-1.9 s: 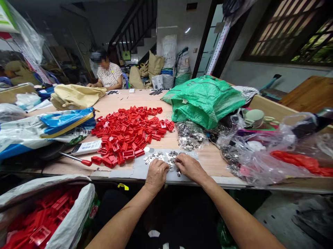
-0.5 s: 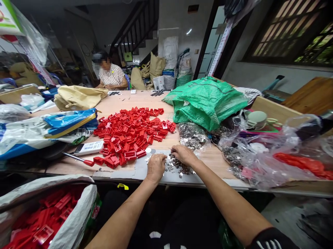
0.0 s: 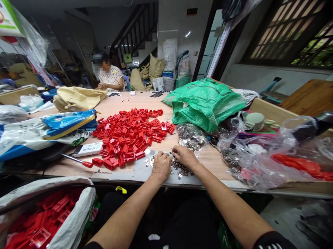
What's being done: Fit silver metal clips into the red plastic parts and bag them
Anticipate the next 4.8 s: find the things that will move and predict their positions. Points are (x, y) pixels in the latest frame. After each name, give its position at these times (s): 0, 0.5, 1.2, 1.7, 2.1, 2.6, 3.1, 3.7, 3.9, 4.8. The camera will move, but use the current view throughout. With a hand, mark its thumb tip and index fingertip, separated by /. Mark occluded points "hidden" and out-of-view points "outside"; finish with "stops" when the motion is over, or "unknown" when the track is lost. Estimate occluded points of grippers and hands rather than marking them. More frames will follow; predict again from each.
pile of silver metal clips: (174, 164) (173, 162) (179, 164) (182, 165) (182, 165) (181, 165) (175, 162) (170, 162) stops
left hand: (172, 161)/(174, 161) (170, 159)/(171, 159) (176, 168)/(179, 165) (179, 170)/(182, 170) (178, 170)/(181, 171) (175, 166)/(177, 167) (169, 169)/(172, 172) (162, 171)/(166, 174) (164, 175)/(168, 176) (170, 167)/(171, 165)
right hand: (175, 153)/(173, 153) (180, 156)/(176, 154) (191, 166)/(187, 166) (194, 166)/(192, 166) (191, 166)/(188, 167) (194, 167)/(192, 168) (185, 175)/(182, 173) (182, 173)/(178, 169) (182, 169)/(179, 166) (178, 165)/(177, 164)

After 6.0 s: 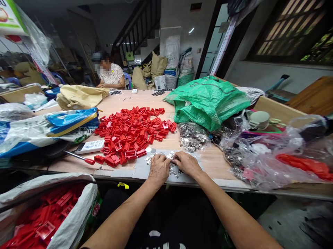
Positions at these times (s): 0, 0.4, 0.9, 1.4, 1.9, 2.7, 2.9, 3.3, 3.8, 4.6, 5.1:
left hand: (170, 163)/(171, 162) (171, 163)/(172, 163) (171, 162)/(172, 161) (168, 159)/(171, 159) (166, 159)/(169, 158) (164, 156)/(168, 155) (162, 158)/(166, 156) (156, 180)/(160, 177) (142, 213)/(149, 213) (144, 216)/(149, 216) (147, 209)/(152, 206)
right hand: (174, 160)/(175, 160) (178, 159)/(178, 160) (179, 160)/(180, 163) (177, 159)/(177, 161) (179, 160)/(177, 160) (175, 161)/(174, 162) (173, 162)/(172, 163) (176, 159)/(175, 161) (178, 164)/(175, 163) (168, 169)/(167, 169) (169, 168)/(169, 168)

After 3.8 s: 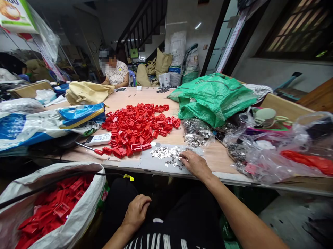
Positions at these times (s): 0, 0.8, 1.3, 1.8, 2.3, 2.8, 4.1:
pile of silver metal clips: (170, 155) (170, 153) (170, 154) (170, 153) (168, 153) (175, 156) (179, 156)
left hand: (147, 200)/(154, 201) (148, 204)/(153, 204) (152, 197)/(157, 195) (174, 178)/(173, 166) (172, 178)/(172, 166) (167, 182)/(171, 170) (190, 177)/(191, 165)
right hand: (182, 158)/(179, 156) (172, 161)/(171, 162) (174, 160)/(173, 160) (173, 160)/(173, 160) (173, 155)/(173, 156) (197, 163)/(195, 162) (197, 168)/(194, 165)

